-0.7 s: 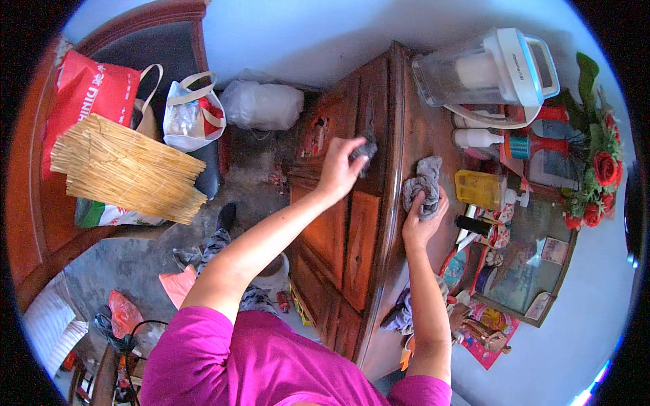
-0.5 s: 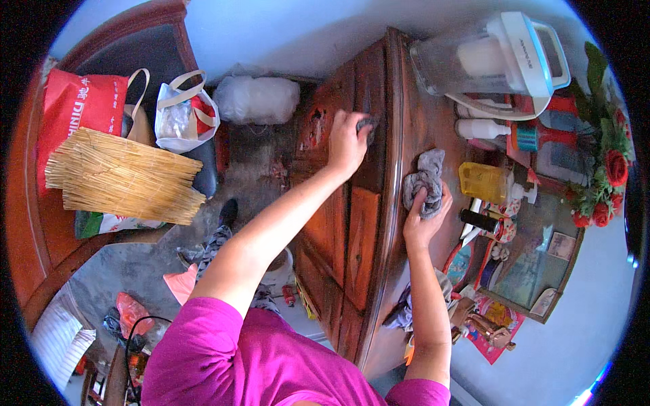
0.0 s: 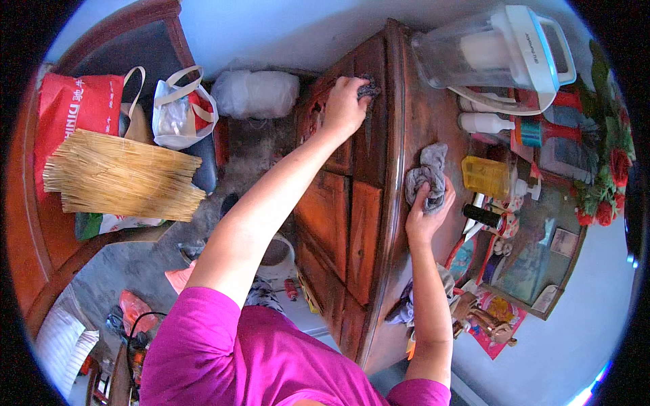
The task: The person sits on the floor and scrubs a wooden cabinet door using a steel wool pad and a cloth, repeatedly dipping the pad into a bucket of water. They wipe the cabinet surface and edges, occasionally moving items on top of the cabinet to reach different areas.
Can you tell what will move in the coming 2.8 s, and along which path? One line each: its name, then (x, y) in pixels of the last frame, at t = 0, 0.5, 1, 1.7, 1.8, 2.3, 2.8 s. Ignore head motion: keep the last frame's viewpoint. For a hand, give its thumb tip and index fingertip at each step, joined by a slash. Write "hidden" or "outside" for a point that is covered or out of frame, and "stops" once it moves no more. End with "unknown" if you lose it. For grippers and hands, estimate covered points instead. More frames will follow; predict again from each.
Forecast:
dark steel wool pad: (369, 89) (366, 80) (363, 102) (367, 120) (368, 116) (366, 125) (365, 148)
left hand: (363, 100)/(363, 86) (366, 89)/(366, 76) (356, 105)/(364, 94) (358, 127)/(365, 117) (359, 124)/(365, 114) (357, 135)/(366, 123) (355, 151)/(364, 139)

